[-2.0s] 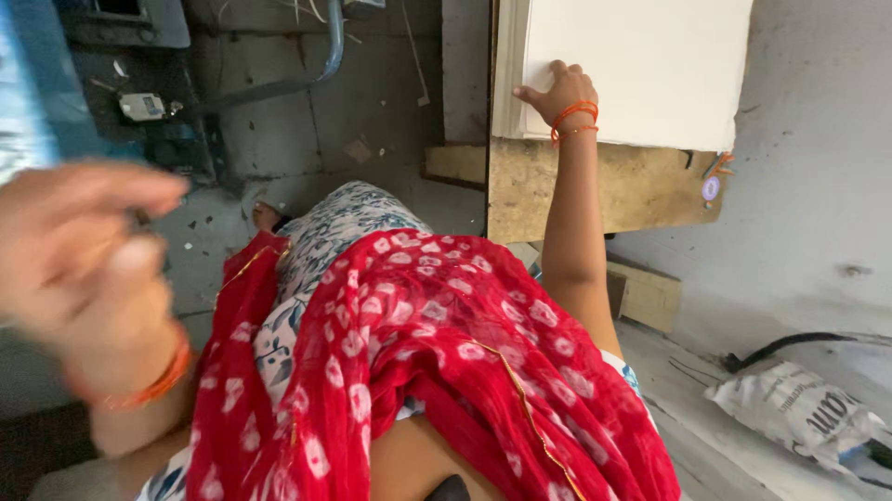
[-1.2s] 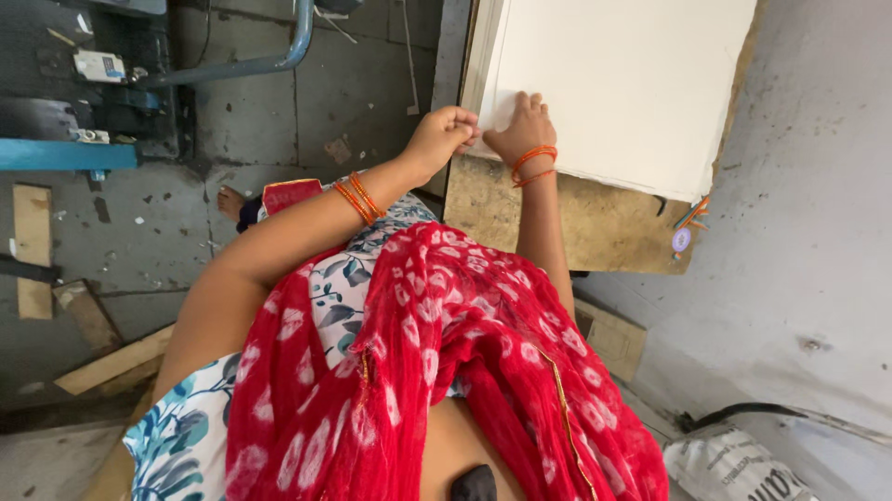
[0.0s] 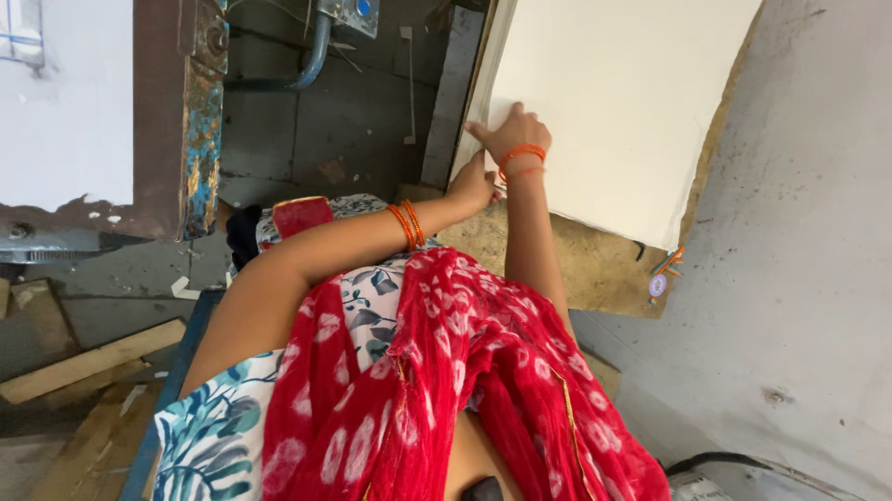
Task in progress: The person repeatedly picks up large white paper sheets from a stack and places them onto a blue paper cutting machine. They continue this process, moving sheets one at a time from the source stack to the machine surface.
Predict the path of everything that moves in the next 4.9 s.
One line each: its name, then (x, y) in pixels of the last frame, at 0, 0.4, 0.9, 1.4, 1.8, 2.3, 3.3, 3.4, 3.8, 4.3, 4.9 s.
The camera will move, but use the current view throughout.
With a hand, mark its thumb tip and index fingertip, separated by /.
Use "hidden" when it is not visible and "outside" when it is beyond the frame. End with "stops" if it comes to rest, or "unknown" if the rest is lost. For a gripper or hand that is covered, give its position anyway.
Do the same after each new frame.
large white paper sheet: (613, 90) (625, 104) (607, 110) (600, 112) (647, 29) (603, 61) outside outside outside outside outside
large white paper sheet: hidden hidden hidden hidden hidden (637, 73) (637, 73) (637, 73) (637, 73) (637, 73) (607, 20)
left hand: (491, 175)/(493, 156) (476, 160)/(476, 144) (485, 166)/(491, 153) (477, 152)/(468, 135) (487, 165)/(499, 146) (432, 74)/(454, 54) outside outside outside outside (40, 59)/outside
right hand: (473, 129)/(518, 119) (499, 120)/(527, 103) (485, 127)/(510, 111) (482, 122)/(503, 111) (574, 143)/(578, 137) (598, 231)/(601, 225) outside outside outside (452, 104)/(489, 114) (453, 104)/(476, 102)

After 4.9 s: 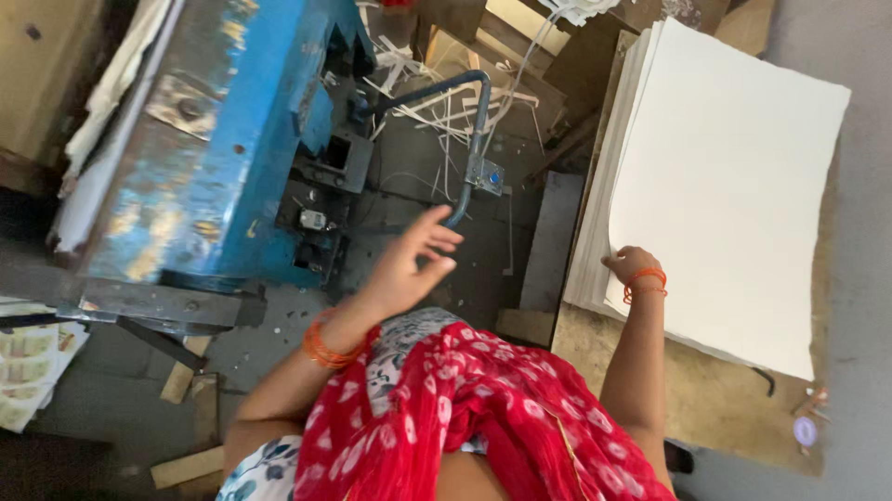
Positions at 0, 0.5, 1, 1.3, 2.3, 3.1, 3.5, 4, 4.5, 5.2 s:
large white paper sheet: (725, 195) (713, 213) (709, 267) (715, 234) (665, 193) (725, 212) (747, 189) (633, 224) (628, 185) (346, 48)
left hand: (446, 262)/(445, 209) (570, 281)/(576, 267) (579, 295)/(578, 269) (587, 287)/(597, 275) (523, 192)/(533, 177) (587, 265)/(591, 247) (575, 242)/(583, 224) (462, 256)/(469, 246) (505, 189)/(522, 163) (226, 160)/(211, 151)
right hand: (603, 260)/(619, 257) (598, 251)/(604, 259) (603, 262)/(606, 273) (618, 267)/(630, 262) (730, 306)/(746, 297) (663, 317)/(670, 318) (588, 301)/(615, 279) (739, 361)/(696, 329) (673, 313)/(683, 295) (473, 170)/(478, 144)

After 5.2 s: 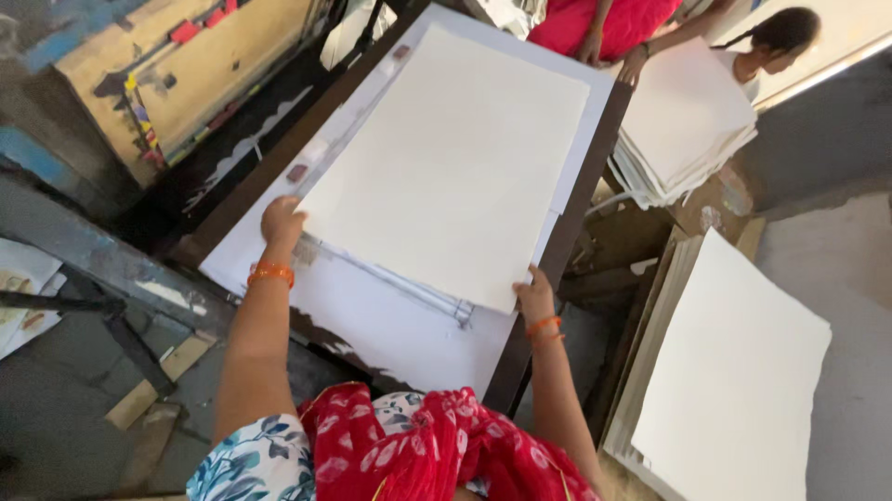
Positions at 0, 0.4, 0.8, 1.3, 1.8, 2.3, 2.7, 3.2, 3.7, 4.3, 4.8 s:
large white paper sheet: (449, 160) (450, 166) (487, 171) (487, 171) (487, 171) (487, 171) (487, 171) (487, 171) (487, 171) hidden hidden
large white paper sheet: (736, 376) (736, 376) (736, 376) (736, 376) (728, 409) (731, 428) (741, 423) (738, 421) (779, 380) (773, 380) (781, 384)
left hand: (310, 211)/(300, 200) (290, 210)/(283, 202) (270, 227)/(236, 205) (437, 328)/(437, 293) (536, 403)/(548, 380) (598, 419)/(605, 409) (614, 433)/(606, 409) (620, 430)/(613, 412) (605, 412)/(607, 402) stops
right hand: (517, 282)/(526, 262) (500, 295)/(517, 263) (542, 326)/(545, 300) (617, 385)/(655, 387) (609, 378)/(649, 378) (626, 394)/(644, 383) (626, 389)/(648, 392) (634, 399)/(643, 403) (635, 397)/(629, 367) (639, 401)/(629, 385) (647, 404)/(635, 386)

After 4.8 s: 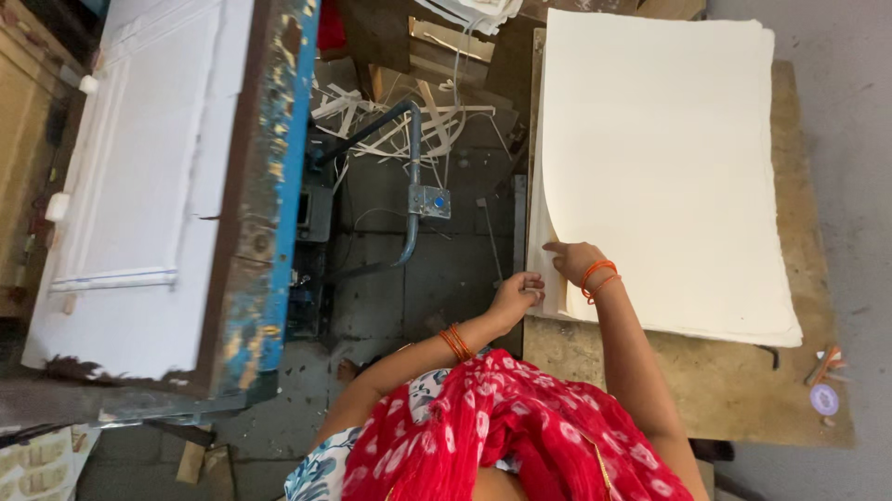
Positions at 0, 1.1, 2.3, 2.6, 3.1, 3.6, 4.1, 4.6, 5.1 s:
large white paper sheet: (662, 167) (651, 162) (610, 217) (619, 224) (643, 230) (645, 224) (601, 188) (577, 180) (377, 82)
left hand: (537, 292)/(539, 276) (528, 276)/(529, 261) (534, 287)/(523, 259) (543, 284)/(535, 265) (549, 294)/(544, 300) (528, 286)/(525, 267) (487, 304)/(494, 285) (445, 259)/(452, 247) (170, 171)/(171, 159)
right hand: (560, 258)/(547, 246) (544, 254)/(528, 239) (547, 249)/(528, 237) (550, 251)/(530, 238) (541, 251)/(538, 226) (523, 254)/(542, 223) (683, 287)/(704, 277) (665, 339)/(666, 328) (518, 215)/(529, 181)

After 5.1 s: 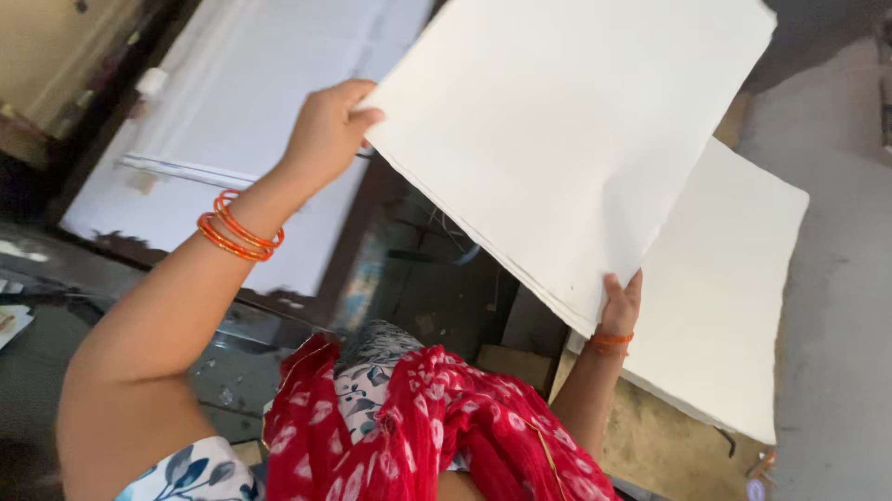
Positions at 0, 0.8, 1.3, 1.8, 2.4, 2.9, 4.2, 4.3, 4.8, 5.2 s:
large white paper sheet: (564, 118) (355, 84) (308, 151) hidden hidden hidden hidden hidden hidden hidden
large white paper sheet: (711, 285) (711, 285) (711, 285) (680, 302) (683, 301) (689, 311) (698, 307) (698, 307) (703, 307) (702, 281)
left hand: (379, 116)/(381, 103) (191, 159)/(183, 152) unknown
right hand: (607, 277)/(625, 252) (425, 193)/(439, 170) (602, 262)/(614, 265) (603, 297)/(615, 297) (589, 291)/(604, 290) (577, 301)/(602, 303) (602, 301)/(617, 304) (602, 302)/(618, 303) (605, 300)/(616, 304) (609, 287)/(614, 296)

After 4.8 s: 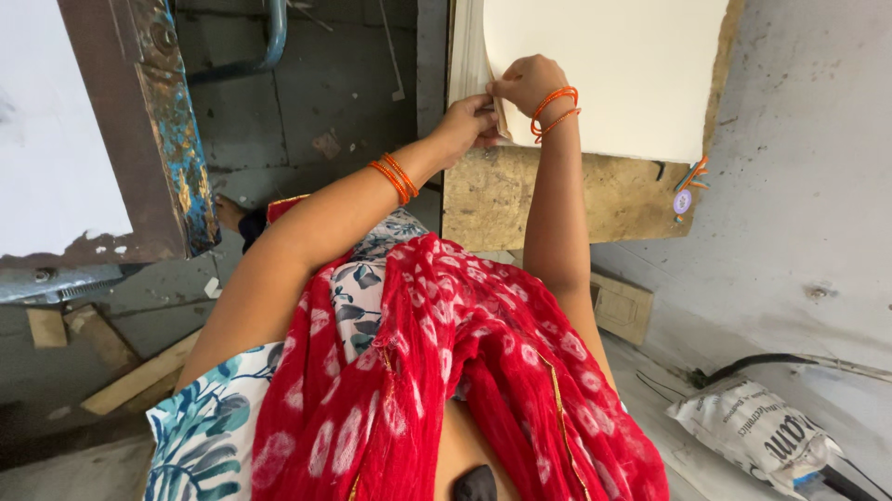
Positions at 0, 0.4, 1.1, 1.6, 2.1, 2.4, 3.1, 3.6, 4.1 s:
large white paper sheet: (606, 67) (607, 29) outside hidden hidden outside outside stops
large white paper sheet: hidden hidden outside outside outside outside outside (329, 46) (220, 104)
left hand: (495, 114)/(505, 105) (492, 108)/(502, 99) (290, 101)/(305, 79) unknown
right hand: (492, 87)/(508, 87) (492, 68)/(504, 74) (555, 176)/(562, 158) (450, 69)/(469, 4) outside (57, 24)/outside (453, 57)/(494, 52) (443, 73)/(462, 78) (422, 78)/(435, 82)

